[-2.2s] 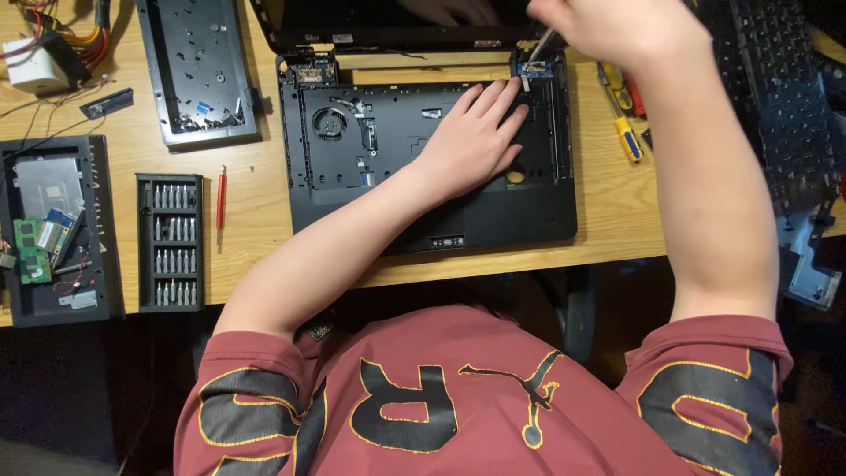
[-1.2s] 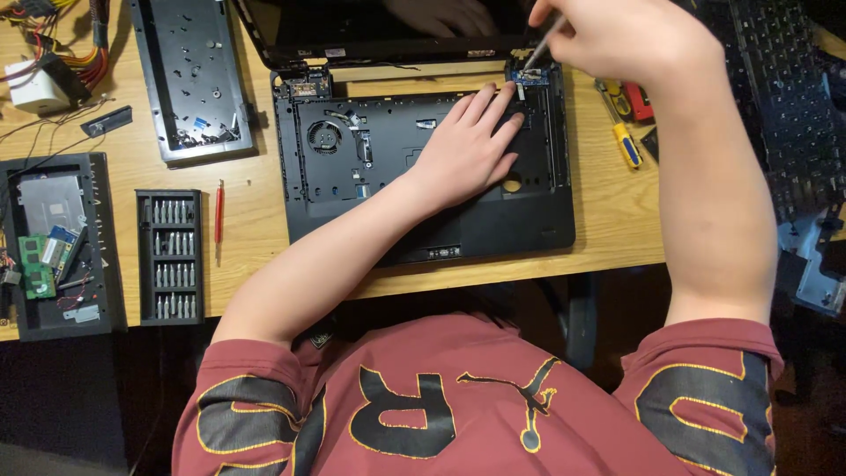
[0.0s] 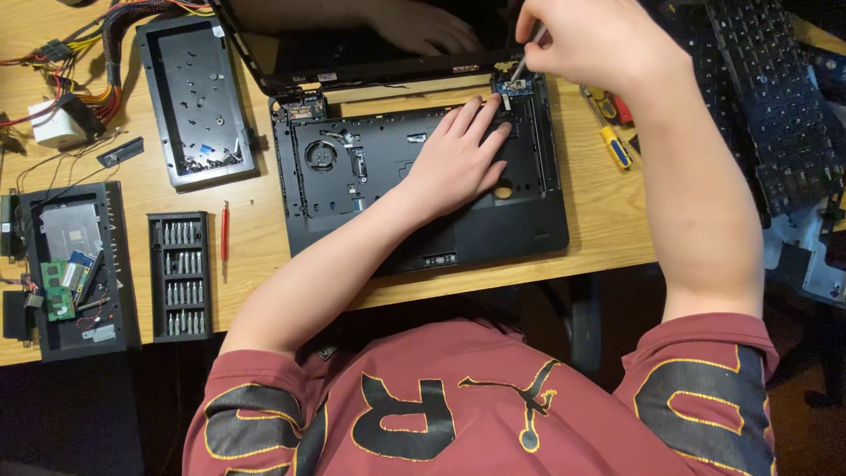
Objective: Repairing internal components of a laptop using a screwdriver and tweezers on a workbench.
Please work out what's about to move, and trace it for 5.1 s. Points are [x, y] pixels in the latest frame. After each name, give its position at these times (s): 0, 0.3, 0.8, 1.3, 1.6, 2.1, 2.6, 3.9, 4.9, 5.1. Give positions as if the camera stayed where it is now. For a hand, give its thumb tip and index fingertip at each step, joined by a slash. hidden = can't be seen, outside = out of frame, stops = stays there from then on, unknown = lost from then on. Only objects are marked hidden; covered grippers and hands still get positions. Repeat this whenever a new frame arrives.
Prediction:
silver precision screwdriver: [530, 50] [550, 46] [554, 65] hidden hidden hidden [539, 96] [486, 146] [339, 99] [319, 83]
left hand: [499, 167]/[503, 125] [498, 166]/[502, 123] [501, 147]/[505, 103] [502, 148]/[504, 106] [503, 147]/[503, 106] [502, 147]/[504, 106] [492, 106]/[498, 89] [189, 101]/[181, 92] [369, 194]/[337, 154] [369, 189]/[341, 153]
right hand: [534, 47]/[528, 30] [550, 43]/[556, 25] [545, 65]/[540, 68] [514, 89]/[521, 82] [516, 85]/[526, 82] [517, 84]/[526, 78] [511, 107]/[516, 91] [444, 158]/[437, 131] [347, 83]/[344, 73] [320, 83]/[316, 71]

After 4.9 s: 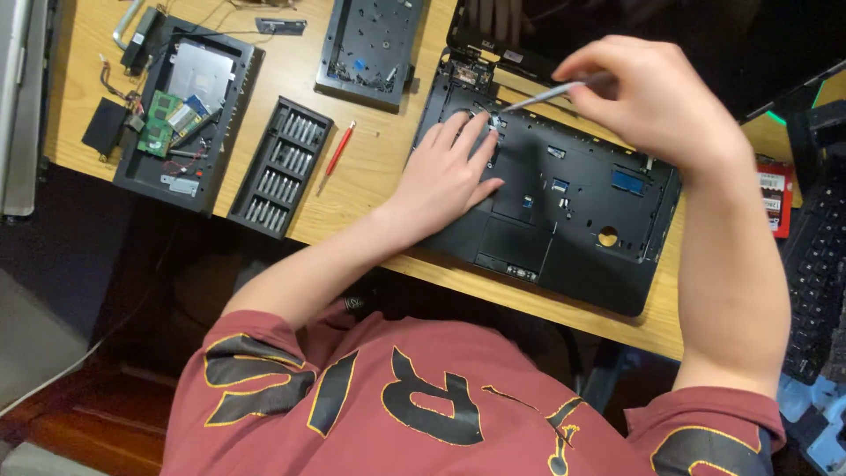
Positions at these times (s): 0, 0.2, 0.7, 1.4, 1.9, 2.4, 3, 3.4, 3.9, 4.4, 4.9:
silver precision screwdriver: [553, 93] [532, 66] [530, 59] [522, 60] [519, 62] [517, 59] [520, 54] [516, 56] [531, 59] [548, 96] [615, 130]
left hand: [496, 186]/[493, 135] [501, 182]/[497, 136] [502, 183]/[503, 136] [503, 182]/[503, 136] [504, 180]/[504, 135] [503, 179]/[503, 134] [504, 177]/[505, 130] [501, 176]/[503, 128] [499, 178]/[498, 131] [501, 140]/[497, 126] [473, 97]/[472, 77]
right hand: [574, 84]/[572, 71] [535, 68]/[535, 54] [539, 44]/[545, 44] [521, 37]/[534, 36] [521, 55]/[531, 43] [518, 48]/[532, 29] [514, 57]/[530, 30] [520, 40]/[534, 40] [545, 39]/[543, 34] [555, 78]/[553, 73] [617, 123]/[619, 123]

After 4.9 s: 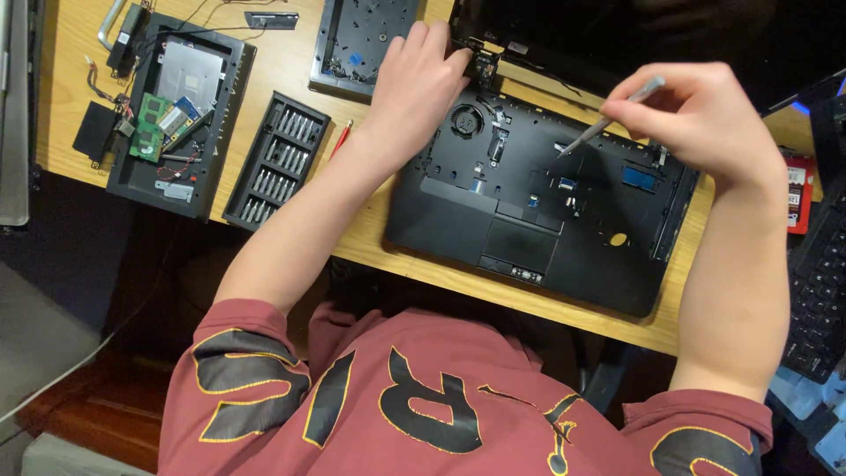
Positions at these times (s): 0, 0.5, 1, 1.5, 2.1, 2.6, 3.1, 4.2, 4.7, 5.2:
silver precision screwdriver: [611, 116] [578, 126] [580, 133] [591, 133] [537, 62] [517, 63] [517, 61] [568, 56] [586, 81] [624, 87]
left hand: [462, 82]/[460, 61] [457, 63]/[459, 55] [460, 57]/[462, 50] [441, 47]/[442, 37] [448, 93]/[454, 77] [446, 97]/[449, 83] [452, 96]/[456, 74] outside unknown
right hand: [613, 110]/[615, 109] [579, 124]/[578, 118] [579, 131]/[580, 124] [590, 133]/[590, 128] [550, 66]/[542, 59] [535, 68]/[528, 58] [535, 67]/[527, 54] [577, 59]/[571, 52] [597, 84]/[589, 74] [639, 76]/[630, 85]

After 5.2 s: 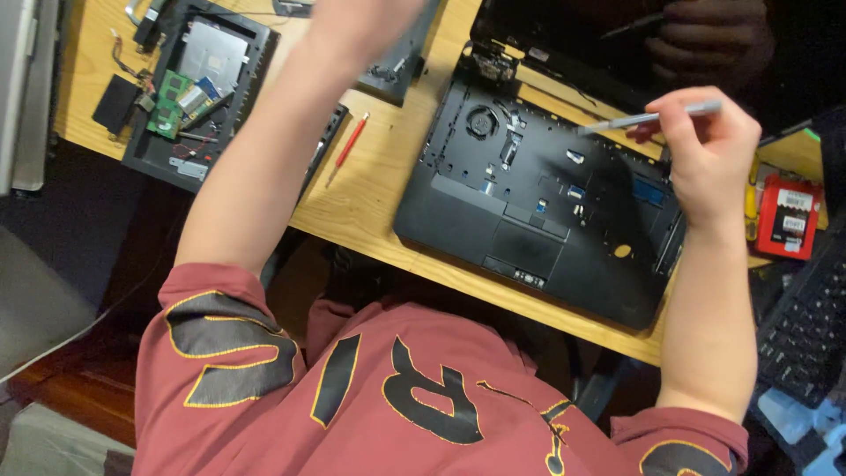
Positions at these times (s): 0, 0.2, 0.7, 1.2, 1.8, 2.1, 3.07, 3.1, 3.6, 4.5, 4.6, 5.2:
silver precision screwdriver: [650, 118] [677, 123] [787, 205] [747, 178] [708, 183] [777, 174] [642, 309] [642, 311] [625, 327] [647, 329] [640, 345] [643, 377]
small blue circuit board with white ribbon cable: [701, 171] [701, 171] [701, 171] [701, 171] [698, 175] [727, 171] [611, 274] [610, 278] [591, 298] [548, 309] [545, 289] [556, 280]
right hand: [666, 108]/[656, 116] [701, 99]/[679, 123] [816, 173]/[783, 207] [730, 186]/[727, 184] [690, 181]/[700, 176] [745, 164]/[744, 170] [578, 284]/[609, 265] [577, 285]/[605, 269] [582, 297]/[590, 286] [601, 312]/[576, 311] [663, 323]/[611, 308] [667, 393]/[642, 362]

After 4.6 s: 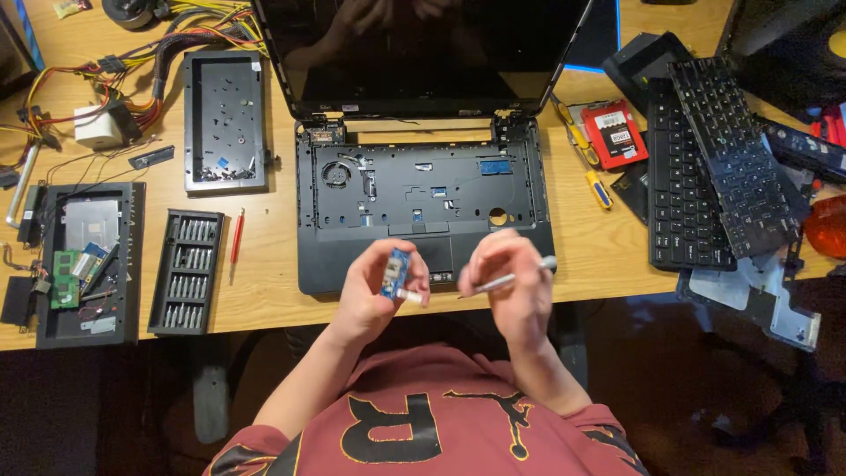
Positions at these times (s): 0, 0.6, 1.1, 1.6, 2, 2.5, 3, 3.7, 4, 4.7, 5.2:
silver precision screwdriver: [508, 279] [511, 302] [502, 320] [515, 292] [547, 229] [582, 197] [568, 201] stops
small blue circuit board with white ribbon cable: [395, 274] [418, 264] [429, 292] [412, 288] [401, 274] [426, 269] [385, 232] [409, 255] [408, 256] [436, 262] [422, 275]
yellow and blue handled screwdriver: [599, 189] [599, 189] [599, 189] [599, 189] [599, 189] [599, 189] [608, 193] [501, 285] [491, 289] [459, 262] [449, 264]
left hand: [389, 304]/[411, 246] [430, 295]/[424, 236] [440, 328]/[438, 261] [430, 323]/[419, 260] [424, 298]/[398, 248] [441, 289]/[423, 245] [389, 249]/[379, 203] [386, 280]/[396, 238] [389, 281]/[397, 244] [396, 280]/[403, 259] [408, 287]/[415, 273]
right hand: [509, 252]/[476, 263] [528, 303]/[510, 291] [486, 320]/[480, 310] [507, 303]/[494, 291] [552, 231]/[543, 215] [577, 208]/[580, 192] [605, 200]/[614, 193] [495, 288]/[492, 269] [479, 285]/[476, 272] [441, 270]/[442, 268] [432, 275]/[433, 271]

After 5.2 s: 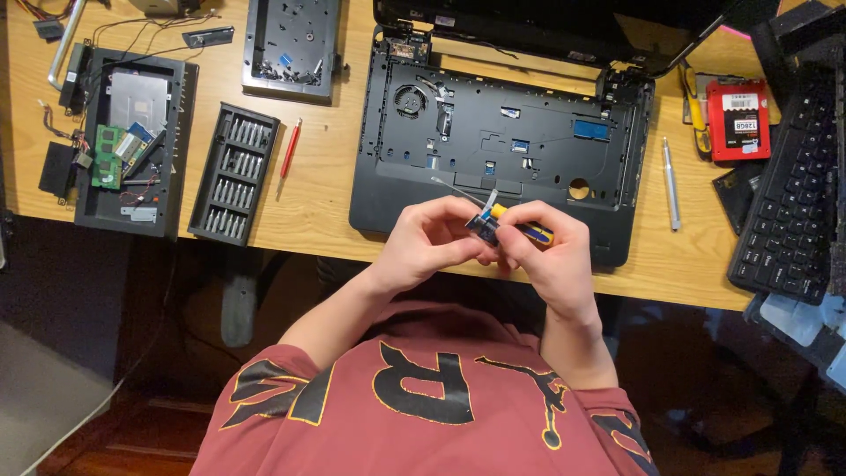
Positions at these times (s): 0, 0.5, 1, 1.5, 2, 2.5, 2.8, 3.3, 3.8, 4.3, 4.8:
small blue circuit board with white ribbon cable: [484, 229] [484, 232] [451, 191] [455, 214] [459, 213] [478, 194] [482, 194] [481, 195] [480, 198] [477, 206] [474, 211]
yellow and blue handled screwdriver: [521, 225] [541, 211] [564, 288] [552, 289] [545, 296] [539, 287] [537, 287] [544, 291] [548, 287] [563, 281] hidden
left hand: [474, 241]/[484, 227] [470, 248]/[478, 222] [437, 218]/[465, 164] [442, 249]/[463, 180] [440, 242]/[469, 177] [442, 221]/[487, 163] [451, 224]/[490, 165] [456, 226]/[487, 166] [459, 229]/[487, 169] [453, 241]/[483, 178] [450, 242]/[483, 181]
right hand: [500, 233]/[502, 229] [497, 223]/[509, 204] [539, 258]/[543, 231] [515, 260]/[520, 244] [514, 266]/[515, 252] [521, 267]/[527, 243] [519, 266]/[526, 248] [520, 259]/[527, 242] [527, 255]/[526, 238] [525, 260]/[524, 251] [527, 257]/[527, 247]

